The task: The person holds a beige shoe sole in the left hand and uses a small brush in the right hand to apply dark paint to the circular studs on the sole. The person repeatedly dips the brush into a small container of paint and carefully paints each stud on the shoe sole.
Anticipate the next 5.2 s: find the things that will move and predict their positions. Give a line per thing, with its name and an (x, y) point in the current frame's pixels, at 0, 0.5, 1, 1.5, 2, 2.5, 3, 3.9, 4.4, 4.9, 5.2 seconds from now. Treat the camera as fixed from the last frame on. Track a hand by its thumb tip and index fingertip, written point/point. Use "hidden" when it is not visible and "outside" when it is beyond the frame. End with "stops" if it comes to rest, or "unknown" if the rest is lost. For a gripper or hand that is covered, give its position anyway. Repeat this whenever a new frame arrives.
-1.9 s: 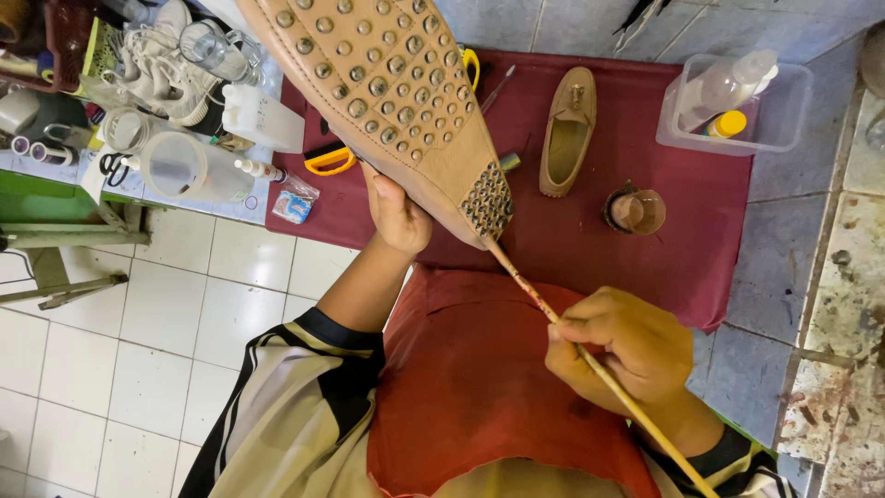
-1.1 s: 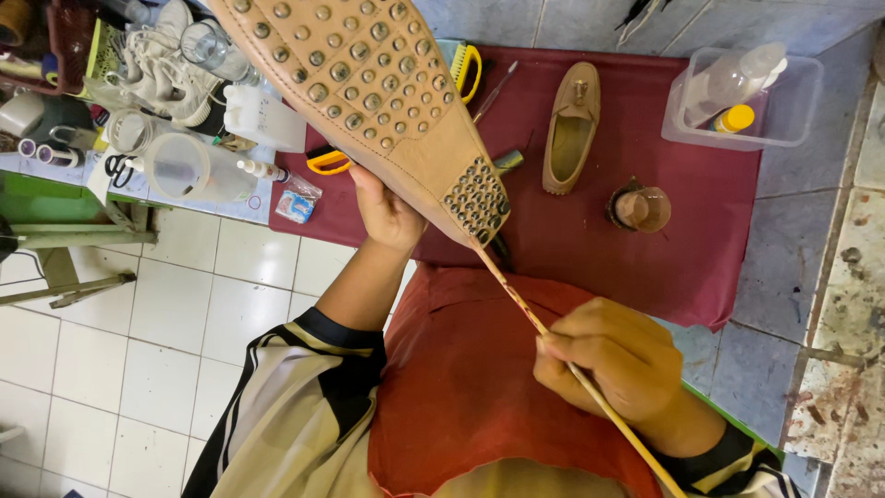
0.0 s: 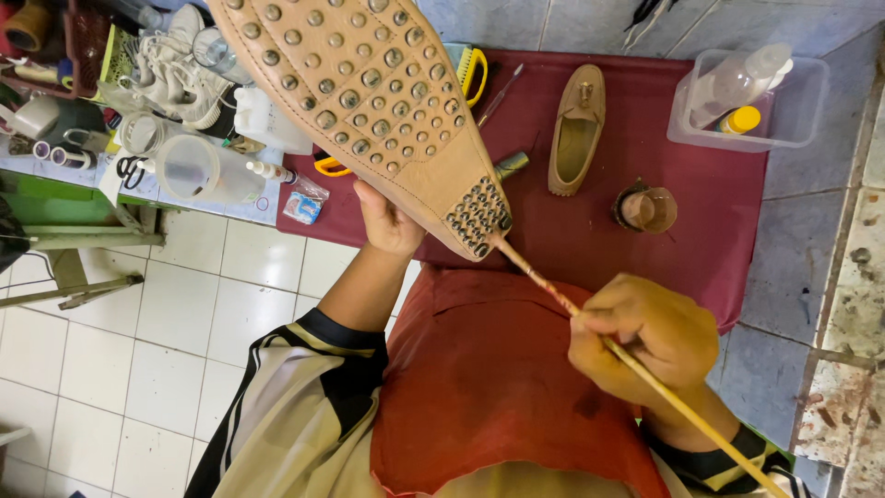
beige loafer with studded sole: (371, 100) (356, 110) (353, 113) (355, 119) (347, 120) (348, 120) (353, 119) (362, 116) (371, 122) (364, 122) (359, 122)
long wooden paintbrush: (633, 364) (650, 366) (636, 373) (616, 384) (604, 379) (606, 381) (604, 387) (671, 382) (683, 385) (673, 382) (686, 366)
left hand: (373, 187)/(385, 145) (355, 193)/(362, 154) (339, 202)/(355, 149) (328, 193)/(344, 137) (323, 192)/(339, 134) (322, 192)/(336, 137) (326, 190)/(342, 135) (351, 211)/(368, 158) (358, 217)/(375, 171) (354, 216)/(368, 161) (340, 214)/(354, 161)
right hand: (571, 323)/(583, 334) (568, 316)/(580, 329) (575, 320)/(583, 337) (565, 347)/(574, 357) (555, 341)/(564, 355) (556, 348)/(570, 358) (561, 362)/(574, 370) (591, 324)/(593, 331) (587, 321)/(587, 335) (577, 323)/(581, 338) (583, 313)/(591, 324)

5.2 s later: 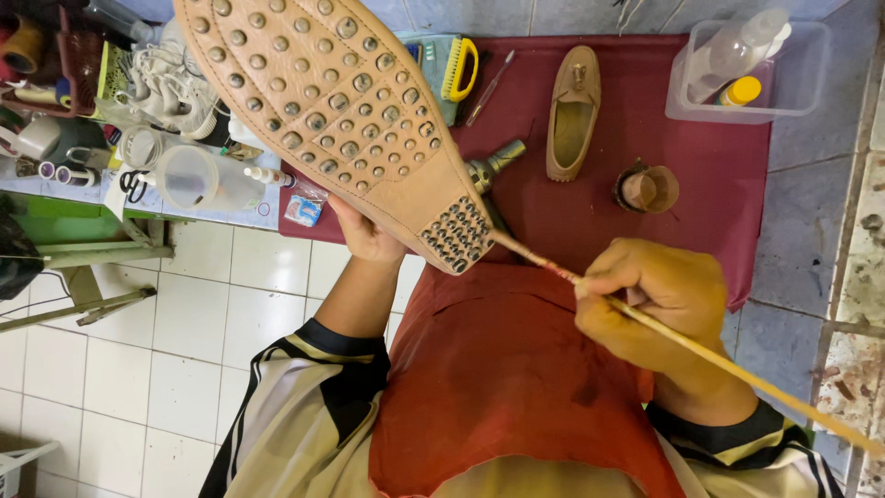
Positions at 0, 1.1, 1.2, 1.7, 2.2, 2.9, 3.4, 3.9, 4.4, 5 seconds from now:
beige loafer with studded sole: (346, 116) (332, 110) (331, 110) (327, 104) (343, 106) (344, 116) (353, 116) (367, 115) (323, 147) (352, 161)
long wooden paintbrush: (686, 342) (662, 359) (662, 352) (636, 365) (656, 368) (596, 380) (642, 359) (688, 363) (763, 270) (694, 226)
left hand: (334, 210)/(343, 156) (299, 174)/(375, 90) (300, 174)/(372, 89) (298, 172)/(367, 85) (320, 191)/(333, 135) (331, 208)/(345, 155) (335, 205)/(352, 150) (329, 179)/(412, 104) (296, 208)/(326, 141) (318, 204)/(305, 153)
right hand: (580, 294)/(588, 305) (564, 310)/(590, 324) (572, 308)/(592, 318) (561, 319)/(586, 340) (568, 312)/(584, 329) (530, 333)/(544, 350) (576, 305)/(587, 323) (596, 312)/(612, 324) (728, 236)/(740, 246) (669, 214)/(670, 219)

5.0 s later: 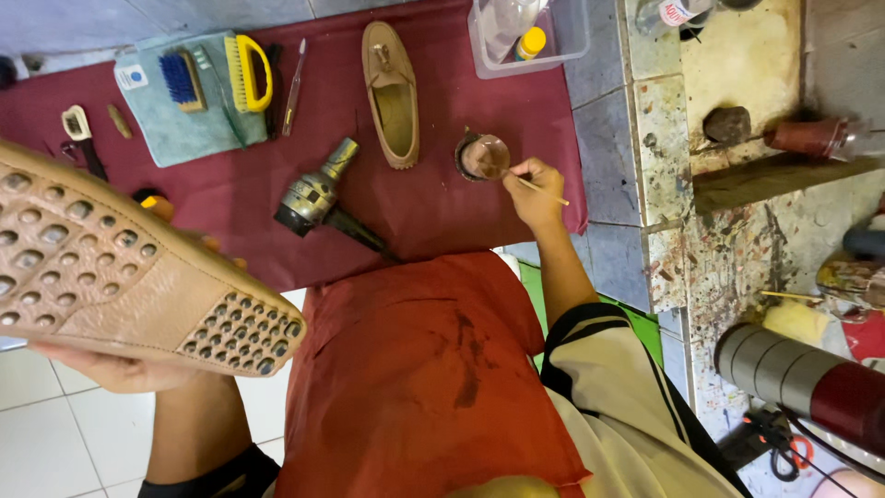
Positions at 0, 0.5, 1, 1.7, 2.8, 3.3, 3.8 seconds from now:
beige loafer with studded sole: (104, 274) (116, 255) (128, 258) (120, 259) (121, 239) (95, 211) (80, 226)
long wooden paintbrush: (530, 184) (524, 181) (543, 199) (565, 200) (562, 210) (577, 219) (510, 390)
left hand: (70, 357)/(15, 293) (72, 329)/(46, 236) (128, 316)/(80, 337) (74, 332)/(74, 225) (74, 321)/(54, 223) (74, 336)/(50, 264) (14, 321)/(130, 177)
right hand: (507, 179)/(509, 183) (498, 173)/(504, 178) (526, 196)/(530, 202) (549, 187)/(555, 204) (544, 199)/(546, 206) (551, 210)/(552, 211) (450, 383)/(463, 383)

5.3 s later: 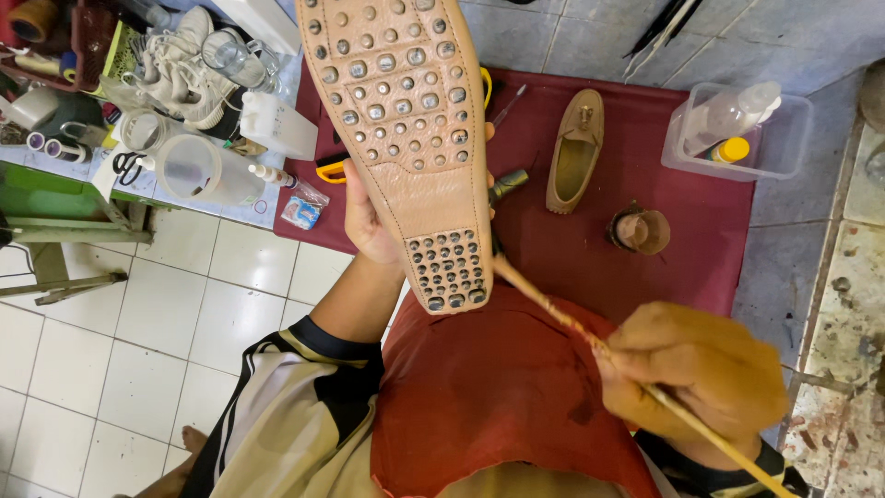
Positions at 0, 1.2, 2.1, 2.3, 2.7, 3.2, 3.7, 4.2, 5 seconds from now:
beige loafer with studded sole: (408, 131) (385, 104) (182, 24) (201, 13) (155, 9) (141, 7) outside outside (242, 14)
long wooden paintbrush: (639, 379) (669, 410) (331, 293) (200, 268) (124, 238) (262, 212) (243, 188) (162, 196) (181, 193)
left hand: (350, 170)/(452, 118) (321, 158)/(405, 96) (143, 91)/(202, 31) (173, 100)/(211, 57) (114, 90)/(149, 30) (99, 90)/(146, 39) (108, 68)/(151, 10) (135, 76)/(162, 19) (175, 50)/(241, 30)
right hand: (588, 369)/(616, 369) (594, 368)/(622, 378) (294, 259)/(306, 273) (179, 238)/(180, 256) (126, 207)/(103, 224) (241, 205)/(259, 200) (226, 150)/(221, 158) (145, 164)/(148, 178) (170, 145)/(166, 169)

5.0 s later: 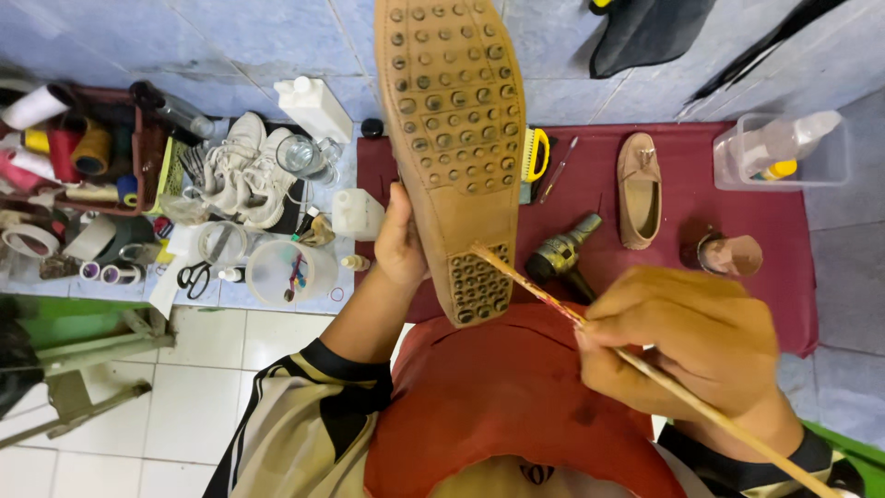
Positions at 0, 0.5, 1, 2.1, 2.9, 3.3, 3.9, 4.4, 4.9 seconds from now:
beige loafer with studded sole: (458, 152) (422, 157) (420, 150) (402, 173) (389, 177) (391, 178) (374, 181) (370, 185) (362, 182)
long wooden paintbrush: (650, 372) (589, 392) (592, 440) (555, 423) (544, 435) (552, 439) (547, 433) (545, 423) (546, 423)
left hand: (395, 195)/(450, 165) (377, 204)/(388, 151) (378, 208)/(381, 144) (346, 210)/(360, 155) (330, 216)/(355, 158) (332, 219)/(352, 160) (336, 250)/(333, 180) (345, 263)/(355, 207) (344, 267)/(344, 205)
right hand: (581, 319)/(601, 346) (521, 347)/(545, 367) (547, 396)/(563, 429) (516, 403)/(533, 412) (523, 439)/(545, 447) (533, 436)/(553, 449) (526, 428)/(545, 438) (524, 443)/(558, 443) (525, 425)/(553, 436)

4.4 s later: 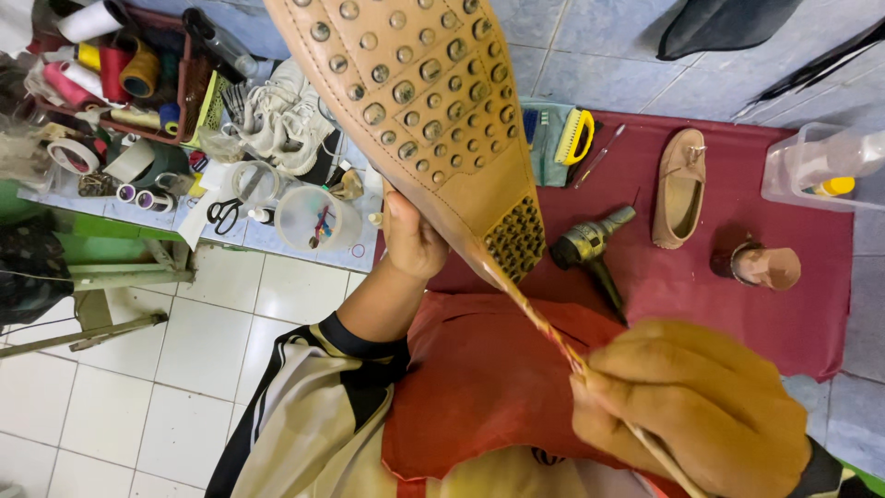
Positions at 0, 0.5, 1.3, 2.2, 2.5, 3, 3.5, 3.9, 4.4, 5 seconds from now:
beige loafer with studded sole: (429, 125) (421, 120) (328, 109) (319, 108) (316, 103) (322, 99) (325, 96) (326, 97) (333, 108) (329, 122)
long wooden paintbrush: (588, 373) (585, 376) (536, 368) (542, 360) (547, 361) (555, 357) (562, 356) (564, 363) (554, 367) (592, 388)
left hand: (391, 202)/(409, 146) (391, 206)/(399, 143) (306, 182)/(313, 113) (305, 188)/(315, 112) (306, 191)/(309, 122) (309, 185)/(313, 113) (309, 180)/(316, 107) (311, 184)/(316, 112) (329, 203)/(340, 131) (307, 201)/(352, 94)
right hand: (562, 390)/(600, 393) (562, 376)/(590, 390) (528, 383)/(544, 387) (531, 368)/(544, 377) (540, 370)/(554, 381) (546, 356)/(554, 369) (548, 350)/(555, 360) (550, 374)/(559, 371) (534, 364)/(552, 371) (577, 381)/(587, 391)

